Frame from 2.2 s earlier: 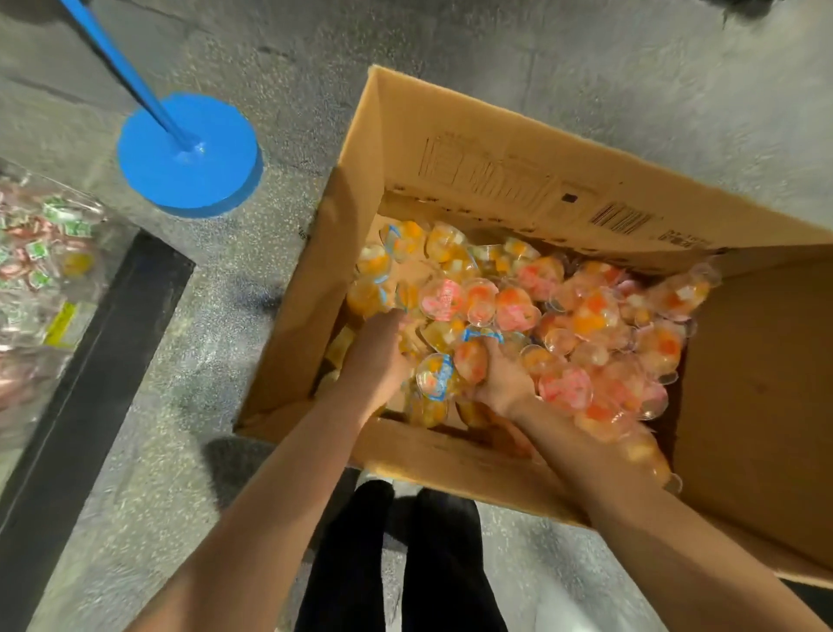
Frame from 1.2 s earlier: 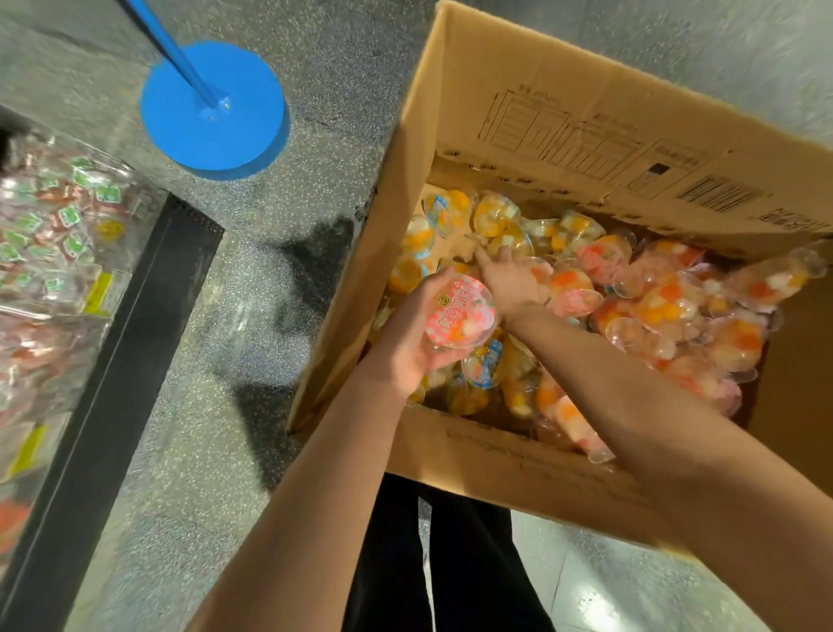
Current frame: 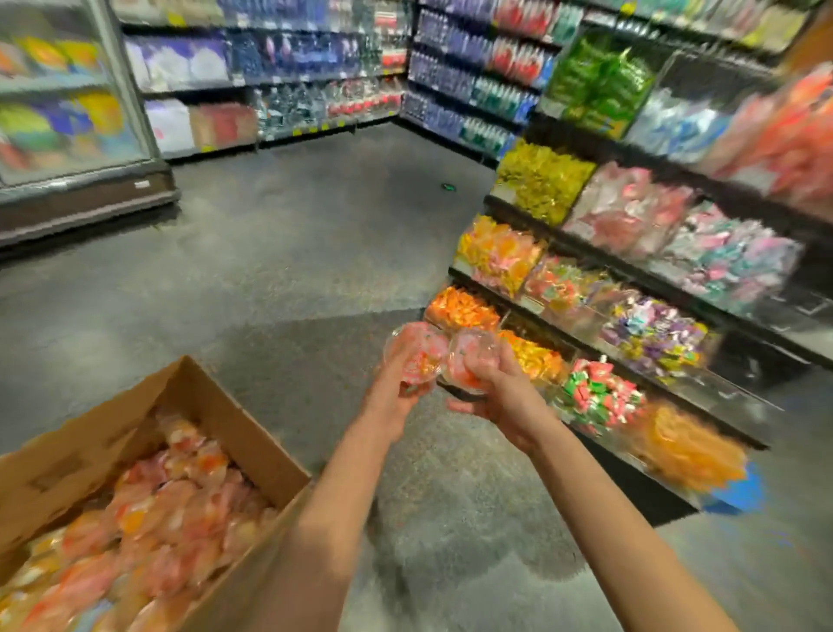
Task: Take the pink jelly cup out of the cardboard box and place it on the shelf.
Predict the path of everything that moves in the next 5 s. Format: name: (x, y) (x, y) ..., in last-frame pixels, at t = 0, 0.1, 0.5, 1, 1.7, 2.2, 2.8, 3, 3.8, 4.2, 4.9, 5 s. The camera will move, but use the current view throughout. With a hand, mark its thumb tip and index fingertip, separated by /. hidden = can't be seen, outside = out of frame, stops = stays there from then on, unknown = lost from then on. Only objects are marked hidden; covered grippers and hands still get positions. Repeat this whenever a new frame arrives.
pink jelly cup: (471, 360) (543, 355) (789, 372) (814, 376) (764, 376) (706, 369) (706, 360) (716, 359) stops
pink jelly cup: (416, 353) (494, 346) (725, 347) (779, 341) (759, 349) (749, 349) (748, 352) (748, 353) (743, 376) (732, 370) (769, 361) (769, 361)
left hand: (421, 342)/(429, 340) (513, 356)/(510, 338) (727, 358)/(699, 342) (780, 346)/(761, 342) (739, 358)/(743, 355) (736, 355)/(730, 349) (738, 356)/(725, 351) (734, 360)/(732, 356) (725, 368)/(721, 363) (728, 370)/(727, 364) stops
right hand: (460, 357)/(469, 327) (538, 356)/(551, 327) (777, 375)/(769, 372) (812, 378)/(805, 379) (767, 372)/(761, 377) (707, 365)/(703, 369) (709, 361)/(701, 369) (714, 356)/(703, 372) (737, 376)/(731, 384) (729, 372)/(722, 376) (747, 367)/(747, 373) (746, 360)/(757, 365)

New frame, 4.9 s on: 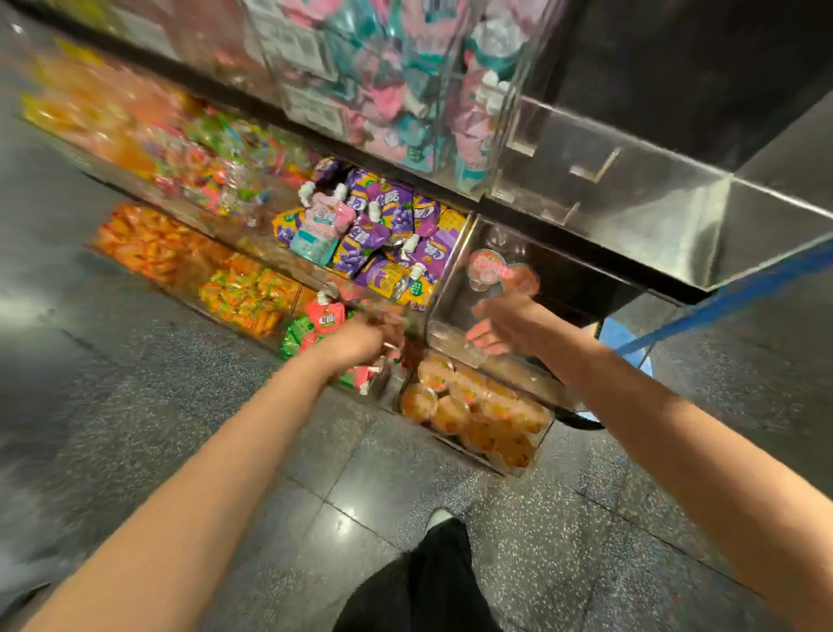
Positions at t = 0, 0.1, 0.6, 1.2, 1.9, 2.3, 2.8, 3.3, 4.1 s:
left hand: (397, 335)/(407, 333) (341, 360)/(347, 360) outside unknown
right hand: (470, 309)/(469, 322) (407, 326)/(427, 336) outside unknown

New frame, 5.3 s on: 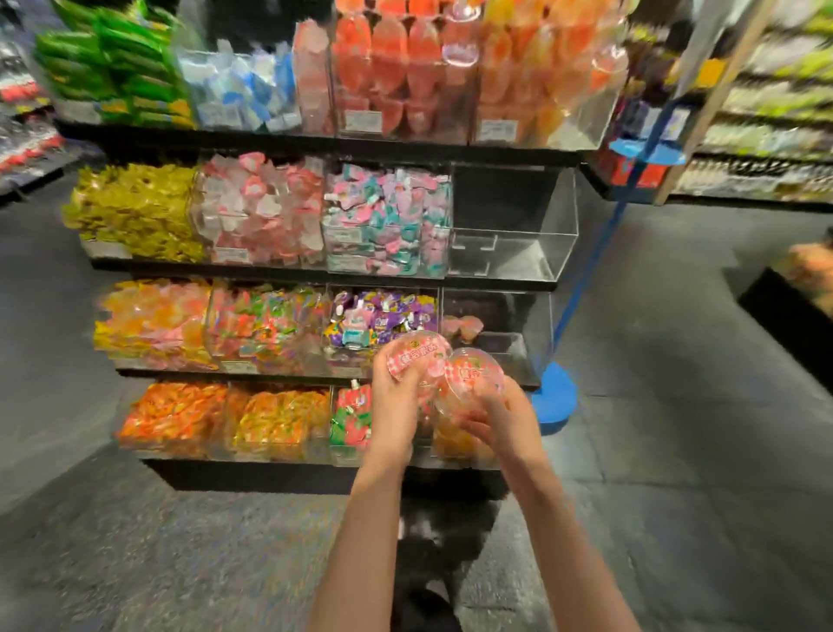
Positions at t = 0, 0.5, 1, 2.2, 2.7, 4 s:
pink jelly cup: (470, 381) (530, 303) (505, 327) (497, 322) stops
pink jelly cup: (418, 360) (462, 313) (474, 325) (489, 321) (519, 321) (531, 298)
left hand: (426, 355)/(410, 335) (468, 303)/(457, 304) (470, 320)/(462, 315) (475, 317)/(471, 322) (474, 322)/(468, 324) (407, 400)/(405, 397)
right hand: (476, 381)/(466, 376) (525, 309)/(524, 308) (503, 327)/(504, 330) (484, 335)/(480, 337) (513, 328)/(510, 331) (420, 345)/(416, 348)

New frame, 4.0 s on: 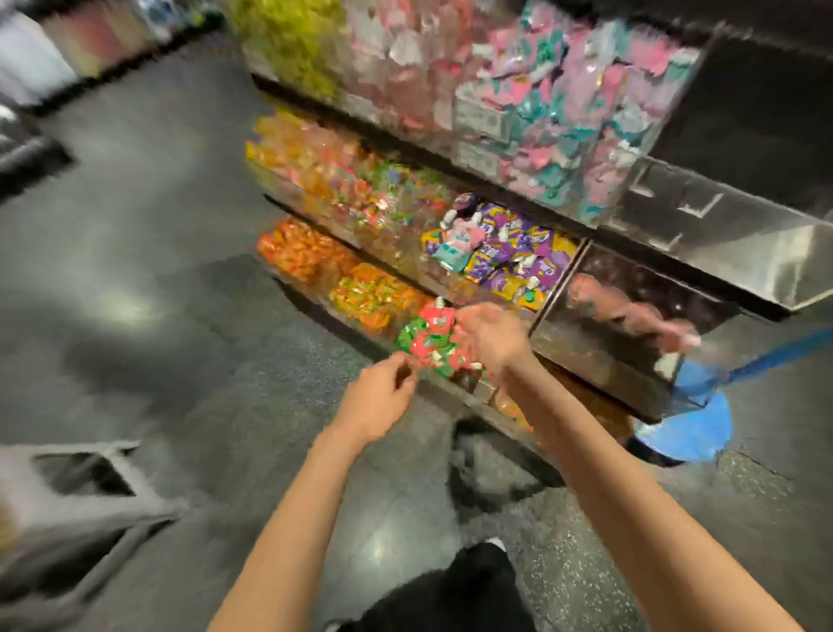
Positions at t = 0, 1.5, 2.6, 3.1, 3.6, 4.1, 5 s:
pink jelly cup: hidden outside outside outside outside outside (507, 350)
pink jelly cup: hidden outside outside outside outside outside (438, 314)
left hand: (414, 377)/(418, 370) outside outside outside outside outside (440, 309)/(434, 299)
right hand: (460, 321)/(455, 322) outside outside outside outside outside (494, 352)/(536, 346)

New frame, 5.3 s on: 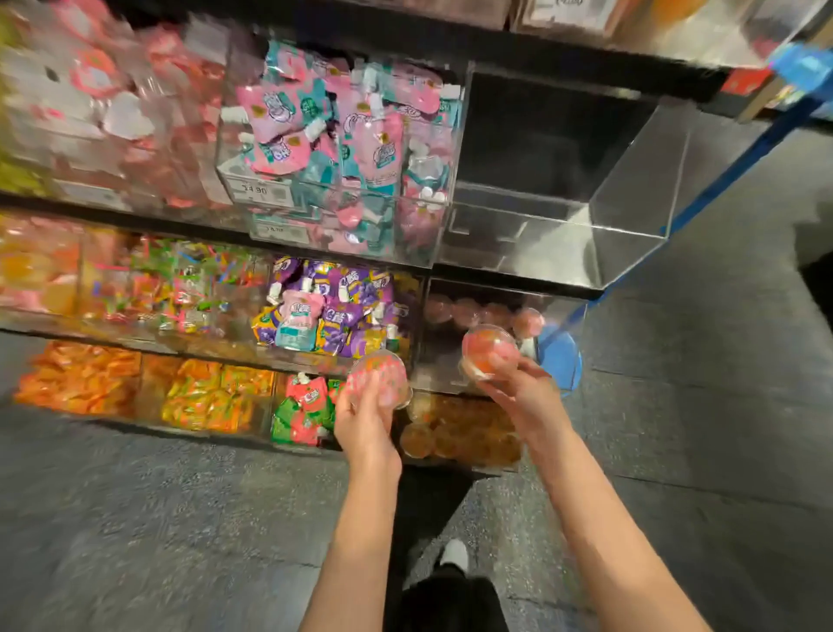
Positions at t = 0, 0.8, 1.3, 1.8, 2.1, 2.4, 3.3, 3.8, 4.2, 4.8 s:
pink jelly cup: (489, 353) (434, 335) (432, 335) (436, 335) (436, 335) (436, 335) (436, 335) (436, 335) hidden hidden
pink jelly cup: (379, 381) (422, 346) (425, 348) (443, 346) (472, 329) (478, 330) (471, 336) (498, 385) hidden hidden
left hand: (376, 375)/(361, 370) (417, 345)/(397, 350) (421, 349)/(404, 352) (442, 346)/(426, 346) (442, 330)/(452, 330) (452, 320)/(441, 328) (453, 335)/(449, 339) (257, 493)/(259, 476) unknown
right hand: (487, 362)/(490, 361) (436, 343)/(438, 341) (433, 335)/(444, 342) (466, 325)/(457, 338) (471, 338)/(467, 336) (477, 341)/(472, 339) (473, 341)/(478, 357) (324, 441)/(323, 454) unknown

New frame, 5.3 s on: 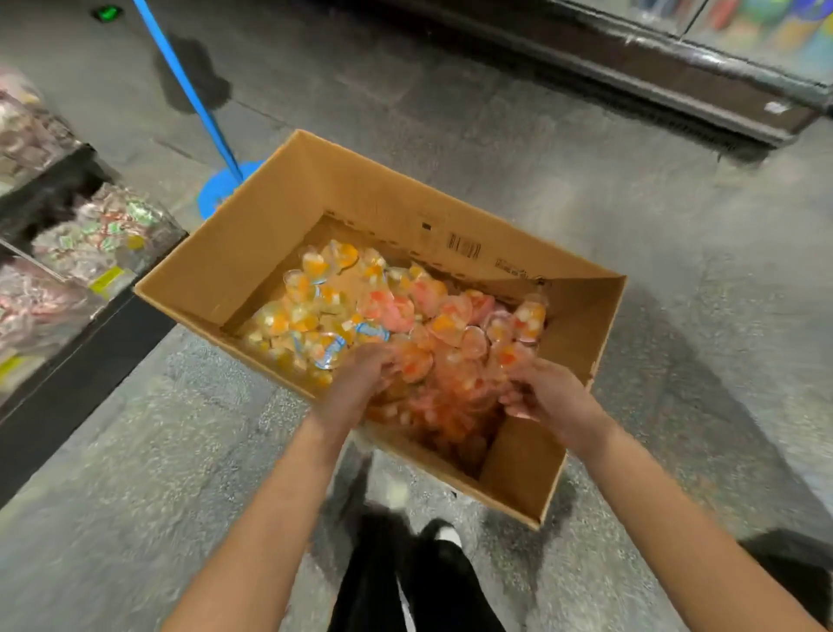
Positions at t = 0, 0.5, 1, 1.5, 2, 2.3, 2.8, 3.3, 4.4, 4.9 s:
pink jelly cup: hidden (454, 375) (464, 385) (472, 395) (566, 390) outside hidden hidden hidden outside
pink jelly cup: (413, 361) (413, 361) (419, 378) (411, 373) (478, 381) (790, 495) hidden hidden outside outside
left hand: (393, 352)/(405, 354) (387, 346)/(397, 351) (404, 336)/(407, 349) (390, 327)/(401, 342) (479, 341)/(470, 342) outside unknown
right hand: (508, 372)/(500, 375) (446, 381)/(464, 362) (476, 351)/(455, 369) (436, 417)/(453, 436) (517, 394)/(595, 385) outside unknown

